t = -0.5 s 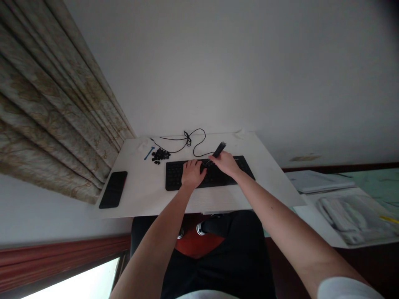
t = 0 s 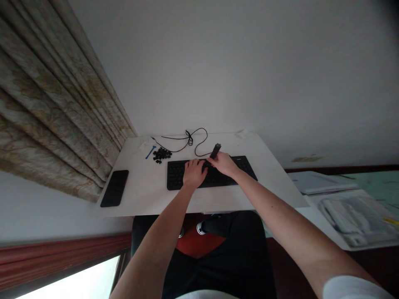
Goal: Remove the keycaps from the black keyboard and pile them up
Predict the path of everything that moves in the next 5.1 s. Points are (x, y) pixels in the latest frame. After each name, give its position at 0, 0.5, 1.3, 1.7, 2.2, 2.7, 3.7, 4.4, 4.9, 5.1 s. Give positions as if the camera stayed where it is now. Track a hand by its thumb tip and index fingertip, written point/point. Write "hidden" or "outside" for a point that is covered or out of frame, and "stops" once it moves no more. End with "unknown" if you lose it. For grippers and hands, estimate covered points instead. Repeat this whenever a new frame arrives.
black-handled keycap puller: (214, 154) (212, 153) (212, 153) (211, 154) (231, 137) (252, 167) (251, 167) (253, 166) (247, 158) (226, 151)
small black keycap: hidden hidden hidden hidden hidden (200, 160) (169, 154) hidden hidden hidden
left hand: (206, 168)/(205, 164) (205, 168)/(204, 165) (208, 167)/(207, 166) (208, 166)/(207, 165) (206, 165)/(205, 163) (202, 161)/(203, 159) (167, 160)/(170, 155) (206, 164)/(212, 162) (207, 166)/(210, 162) (212, 166)/(211, 161)
right hand: (207, 159)/(210, 162) (207, 159)/(208, 161) (207, 159)/(208, 162) (206, 160)/(207, 163) (217, 142)/(221, 144) (241, 163)/(241, 167) (242, 163)/(241, 167) (242, 163)/(242, 167) (235, 157)/(235, 159) (216, 155)/(219, 159)

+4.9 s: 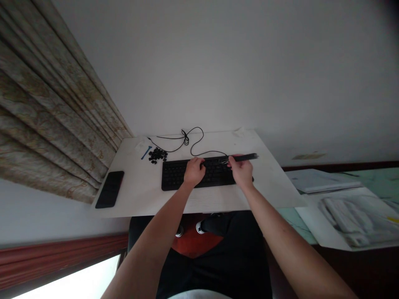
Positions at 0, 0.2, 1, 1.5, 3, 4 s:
black-handled keycap puller: (242, 158) (220, 151) (213, 151) (213, 155) (210, 154) (244, 164)
right hand: (229, 157)/(230, 158) (211, 155)/(213, 159) (206, 158)/(210, 161) (206, 161)/(207, 161) (205, 159)/(206, 161) (234, 161)/(235, 163)

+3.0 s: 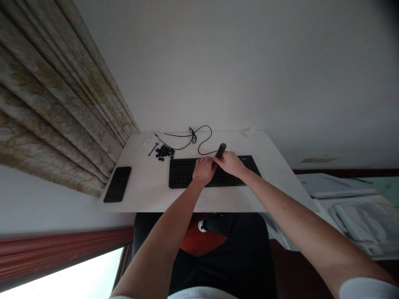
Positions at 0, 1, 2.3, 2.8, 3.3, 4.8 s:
black-handled keycap puller: (219, 153) (254, 165) (252, 168) (254, 168) (235, 152) (229, 152)
small black keycap: hidden (210, 162) (174, 152) hidden hidden hidden
left hand: (216, 165)/(214, 163) (213, 163)/(213, 161) (171, 156)/(177, 150) (216, 166)/(218, 164) stops
right hand: (213, 158)/(214, 160) (244, 162)/(244, 163) (244, 164)/(244, 164) (246, 163)/(246, 164) (225, 156)/(226, 159) (220, 158)/(221, 160)

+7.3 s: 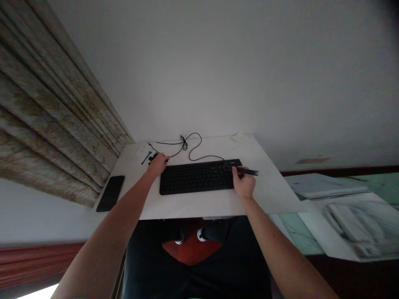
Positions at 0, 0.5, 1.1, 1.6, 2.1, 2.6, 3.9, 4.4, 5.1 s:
black-handled keycap puller: (244, 171) (244, 171) (244, 171) (244, 171) (245, 171) (243, 163) (220, 157) (218, 155) (215, 155)
left hand: (164, 162)/(170, 161) (164, 161)/(170, 159) (160, 164)/(163, 165) (195, 168)/(199, 164) (209, 171)/(210, 168) (211, 171)/(210, 168) stops
right hand: (234, 168)/(236, 169) (234, 167)/(236, 169) (234, 167)/(235, 169) (234, 167)/(236, 169) (234, 167)/(236, 169) (230, 162)/(232, 164) (213, 162)/(214, 164) stops

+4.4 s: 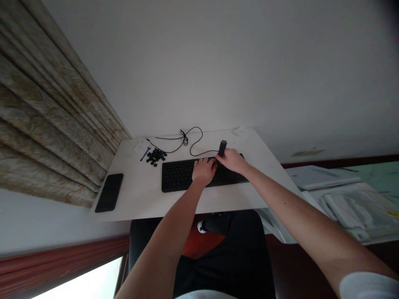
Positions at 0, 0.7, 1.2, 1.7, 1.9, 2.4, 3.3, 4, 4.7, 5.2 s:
black-handled keycap puller: (221, 150) (218, 150) (222, 133) (260, 165) (260, 165) (259, 165) (258, 164) (257, 164) (258, 164) (260, 165)
wide black keycap: hidden hidden hidden (238, 199) (238, 199) (238, 200) (209, 180) (155, 152) hidden hidden
left hand: (216, 166)/(214, 163) (217, 165)/(214, 162) (215, 164)/(215, 162) (215, 165)/(218, 163) (232, 189)/(235, 187) (238, 204)/(238, 205) (207, 182)/(211, 179) (154, 156)/(157, 154) (183, 160)/(188, 157) (219, 165)/(219, 161)
right hand: (216, 156)/(218, 159) (214, 158)/(216, 159) (214, 140)/(219, 143) (249, 162)/(248, 164) stops

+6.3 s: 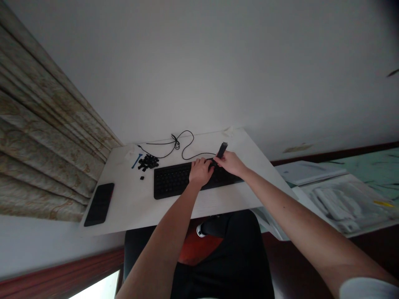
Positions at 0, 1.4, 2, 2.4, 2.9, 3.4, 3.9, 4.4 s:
black-handled keycap puller: (221, 153) (218, 152) (217, 154) (216, 153) (236, 130) (252, 163) stops
small black keycap: hidden hidden hidden hidden hidden (209, 162) (167, 155) hidden
left hand: (213, 168)/(212, 164) (215, 166)/(214, 164) (215, 166)/(213, 164) (215, 166)/(213, 163) (213, 165)/(212, 163) (212, 163)/(212, 162) (168, 158)/(171, 156) (159, 161)/(163, 156)
right hand: (213, 159)/(216, 161) (212, 158)/(215, 161) (211, 159)/(214, 162) (211, 159)/(215, 163) (221, 135)/(224, 139) (241, 160)/(239, 165) stops

